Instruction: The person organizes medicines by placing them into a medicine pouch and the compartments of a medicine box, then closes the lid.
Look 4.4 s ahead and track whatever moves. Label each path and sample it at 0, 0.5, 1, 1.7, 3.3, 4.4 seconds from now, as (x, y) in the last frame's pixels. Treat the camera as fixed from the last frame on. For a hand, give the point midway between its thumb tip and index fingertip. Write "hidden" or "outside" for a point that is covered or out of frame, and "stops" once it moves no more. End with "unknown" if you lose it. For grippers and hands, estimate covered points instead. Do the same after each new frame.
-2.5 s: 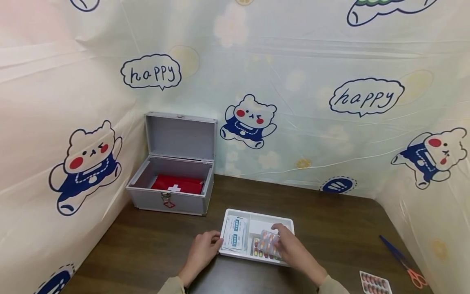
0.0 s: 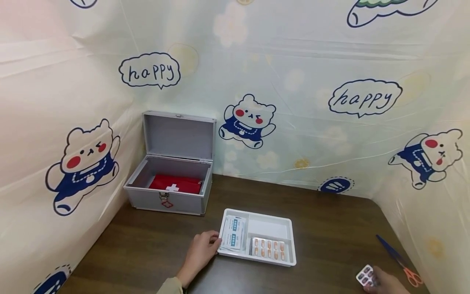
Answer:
blister pack of dark red capsules: hidden (354, 271) (319, 258) (279, 245) (271, 248) (271, 248)
blue tweezers: (390, 249) (390, 249) (390, 249) (390, 249) (388, 244) (324, 224)

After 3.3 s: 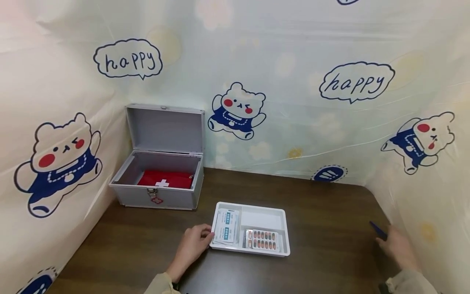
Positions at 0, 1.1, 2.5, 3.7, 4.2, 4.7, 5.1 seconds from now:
blue tweezers: (380, 232) (317, 217) (255, 226) (259, 235) stops
orange-handled scissors: (400, 260) (400, 260) (400, 260) hidden hidden (373, 253) (343, 235)
right hand: (379, 238) (312, 219) (254, 223) unknown

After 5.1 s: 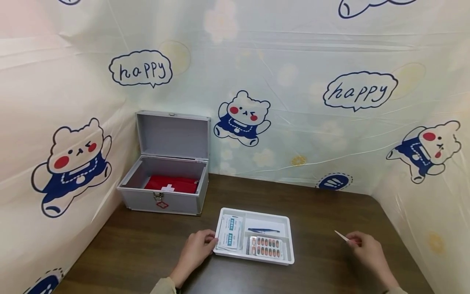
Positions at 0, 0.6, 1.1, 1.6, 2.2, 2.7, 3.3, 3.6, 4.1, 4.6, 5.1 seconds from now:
orange-handled scissors: (347, 240) (312, 227) (281, 222) (265, 225) (273, 215) stops
white compartment tray: (254, 236) (254, 236) (254, 236) (254, 236) (254, 236) (254, 237) (280, 233) (296, 230) (276, 222) (255, 222) (251, 223)
silver first-aid box: (165, 183) (165, 183) (165, 183) (165, 183) (165, 183) (165, 183) (177, 187) (196, 201) (240, 229) (250, 232) (249, 231)
left hand: (211, 240) (211, 241) (211, 241) (211, 241) (210, 240) (130, 180) (131, 190) (149, 204) (189, 225) (196, 223) (199, 226)
right hand: (342, 242) (307, 229) (276, 225) (259, 228) (282, 229) (281, 242) (308, 246) (327, 247) (308, 234) (284, 229) (282, 221)

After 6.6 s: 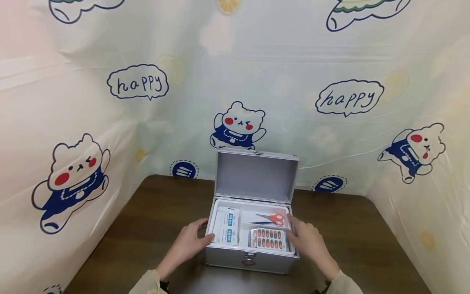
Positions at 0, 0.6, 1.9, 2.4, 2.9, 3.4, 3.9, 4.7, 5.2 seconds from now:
silver first-aid box: (251, 234) (252, 231) (253, 229) (254, 226) stops
left hand: (204, 229) (204, 216) (217, 172) (212, 229) (214, 227) (212, 228) stops
right hand: (281, 225) (285, 218) (288, 181) (283, 237) (255, 241) (244, 239) stops

